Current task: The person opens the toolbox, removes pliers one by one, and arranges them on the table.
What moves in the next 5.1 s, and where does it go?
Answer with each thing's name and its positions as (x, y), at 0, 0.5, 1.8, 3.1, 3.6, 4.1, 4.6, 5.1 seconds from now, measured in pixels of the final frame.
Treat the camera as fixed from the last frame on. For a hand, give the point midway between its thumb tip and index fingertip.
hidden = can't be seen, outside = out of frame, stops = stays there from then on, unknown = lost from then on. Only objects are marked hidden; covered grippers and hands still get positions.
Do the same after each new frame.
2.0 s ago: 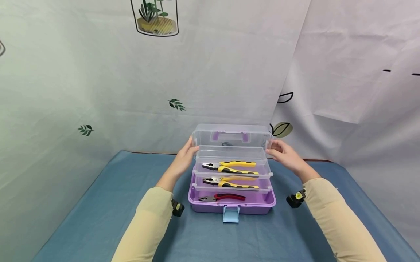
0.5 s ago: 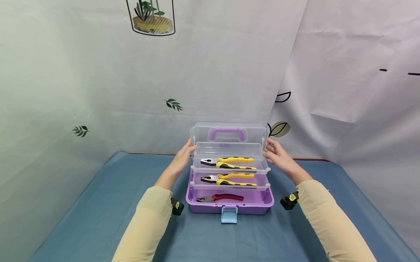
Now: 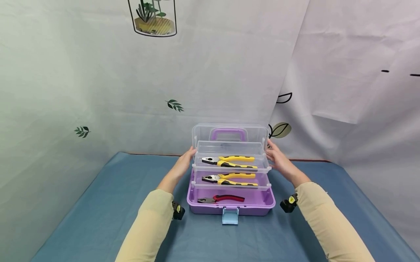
purple toolbox with clear lid and trays: (231, 176) (231, 176) (231, 180) (231, 184) stops
left hand: (191, 149) (190, 152) (189, 157) (190, 161) (190, 162) (190, 162) (189, 164) (190, 166)
right hand: (265, 144) (266, 147) (266, 149) (262, 155) (262, 157) (261, 159) (262, 160) (262, 162)

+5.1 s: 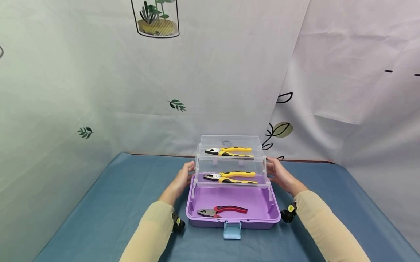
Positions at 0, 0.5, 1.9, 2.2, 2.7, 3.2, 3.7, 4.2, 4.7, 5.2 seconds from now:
left hand: (192, 164) (192, 165) (194, 175) (193, 177) (194, 177) (193, 178) (192, 183) (190, 187) stops
right hand: (263, 161) (263, 161) (262, 162) (263, 162) (264, 163) (264, 164) (264, 164) (265, 159) (257, 155) (243, 159)

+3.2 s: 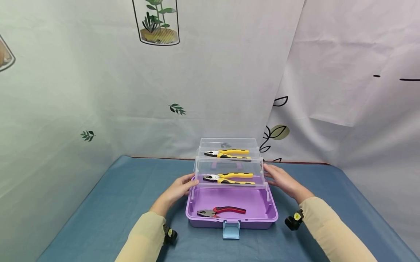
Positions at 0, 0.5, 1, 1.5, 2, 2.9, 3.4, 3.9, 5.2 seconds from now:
left hand: (193, 179) (192, 184) (190, 188) (190, 189) (189, 189) (189, 193) stops
right hand: (261, 165) (261, 165) (262, 160) (254, 156) (241, 160) (240, 157) (240, 159) (236, 155) (234, 155)

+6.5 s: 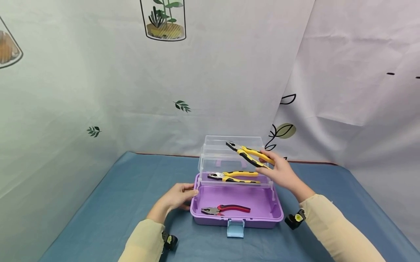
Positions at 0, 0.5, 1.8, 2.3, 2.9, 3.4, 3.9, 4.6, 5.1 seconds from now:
yellow and black pliers: (249, 154) (255, 157) (269, 167) (274, 169) (283, 174) (288, 177) (292, 182) (296, 186) (298, 189)
right hand: (256, 161) (262, 165) (274, 175) (280, 179) (289, 183) (294, 186) (298, 191) (303, 196) (305, 200)

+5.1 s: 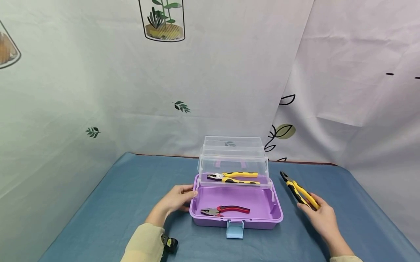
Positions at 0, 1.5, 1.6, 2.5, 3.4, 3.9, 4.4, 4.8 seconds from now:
yellow and black pliers: (297, 190) (297, 195) (298, 195) (296, 196) (295, 196) (293, 198) stops
right hand: (305, 200) (304, 205) (304, 206) (302, 211) (300, 210) (300, 209) (299, 207) (296, 203)

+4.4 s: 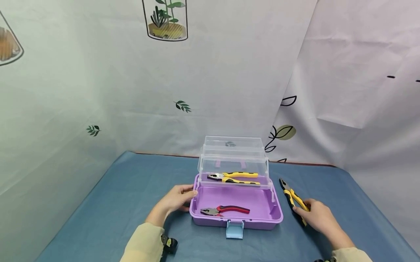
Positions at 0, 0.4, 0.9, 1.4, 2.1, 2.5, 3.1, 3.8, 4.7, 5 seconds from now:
right hand: (299, 207) (295, 203) (287, 197) (278, 191) (270, 182) (262, 179) (252, 177) (246, 179) stops

